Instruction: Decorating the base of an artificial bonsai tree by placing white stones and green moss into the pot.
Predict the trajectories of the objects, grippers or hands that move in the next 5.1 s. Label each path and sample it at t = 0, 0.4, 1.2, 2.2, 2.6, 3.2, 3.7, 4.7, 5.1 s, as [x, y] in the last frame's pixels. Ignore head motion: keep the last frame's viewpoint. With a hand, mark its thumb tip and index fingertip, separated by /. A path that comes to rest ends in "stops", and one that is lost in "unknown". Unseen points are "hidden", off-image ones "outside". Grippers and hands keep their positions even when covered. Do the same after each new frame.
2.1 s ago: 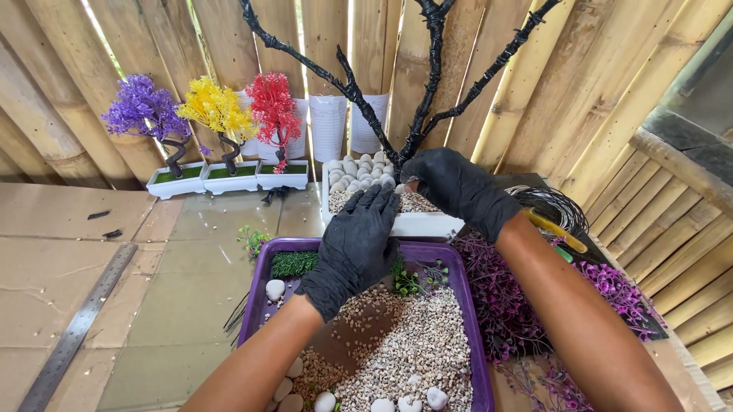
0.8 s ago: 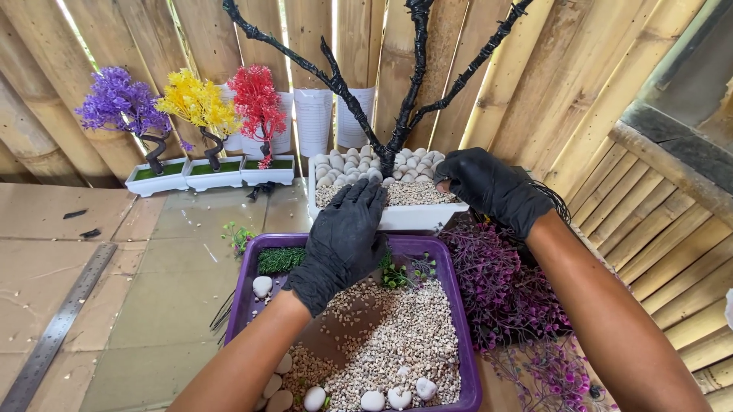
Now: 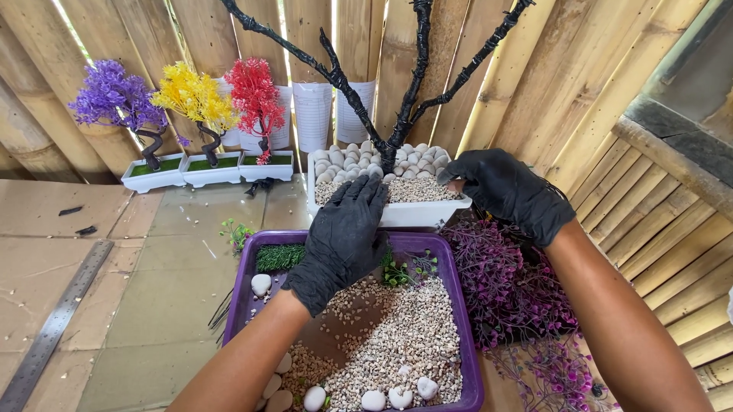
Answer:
left hand: [381, 235]/[388, 185] [380, 235]/[388, 185] [382, 236]/[388, 183] [415, 227]/[418, 178] [424, 229]/[424, 176] [385, 243]/[389, 187] [372, 243]/[378, 192] [376, 250]/[379, 196] [376, 249]/[380, 194]
right hand: [439, 187]/[440, 179] [461, 206]/[438, 179] [439, 222]/[435, 176] [410, 228]/[416, 171] [409, 229]/[413, 172] [407, 234]/[407, 188] [409, 250]/[403, 223] [405, 368]/[374, 352] [410, 364]/[376, 352]

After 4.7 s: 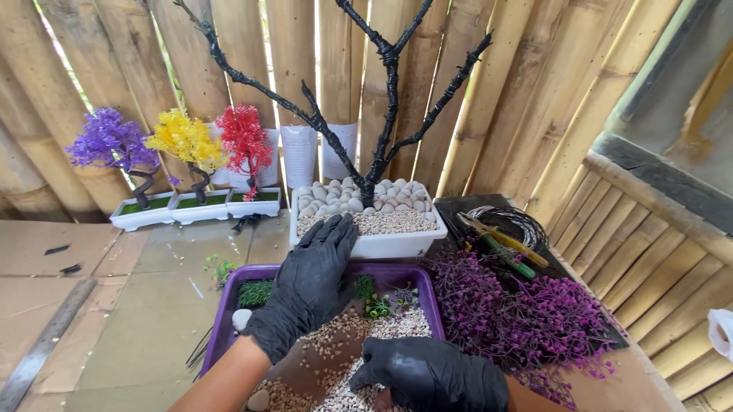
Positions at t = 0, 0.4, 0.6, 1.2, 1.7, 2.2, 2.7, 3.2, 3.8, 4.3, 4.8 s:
handful of small beige pebbles: [369, 397] [369, 391] [370, 384] [368, 369] [372, 233] [359, 222] hidden hidden hidden hidden hidden
left hand: [355, 277]/[357, 225] [356, 277]/[358, 223] [356, 276]/[358, 223] [357, 282]/[354, 225] [342, 271]/[340, 224] [340, 270]/[338, 222] [351, 266]/[356, 207] [349, 267]/[357, 215] [357, 257]/[356, 206] [351, 255]/[346, 207] [339, 259]/[333, 210]
right hand: [386, 397]/[354, 381] [390, 393]/[356, 380] [362, 375]/[358, 377] [363, 367]/[362, 370] [368, 236]/[368, 228] [362, 217]/[359, 220] [373, 267]/[377, 269] [366, 251]/[362, 210] [357, 261]/[358, 211] [365, 263]/[364, 214] [344, 264]/[336, 214]

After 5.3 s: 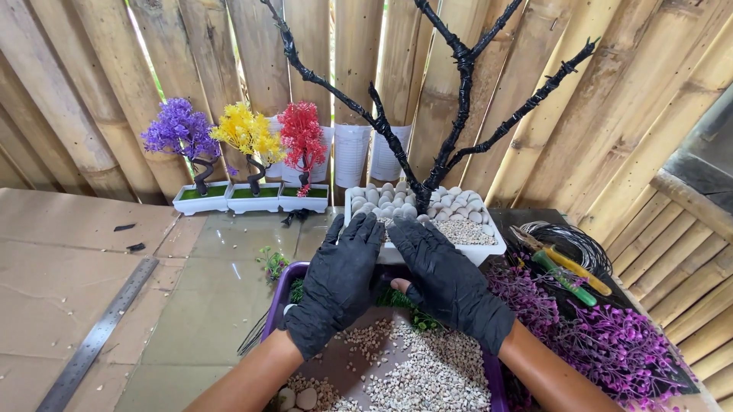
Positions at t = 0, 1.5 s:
left hand: [388, 279]/[385, 224] [375, 273]/[379, 225]
right hand: [387, 280]/[386, 226] [423, 255]/[437, 204]

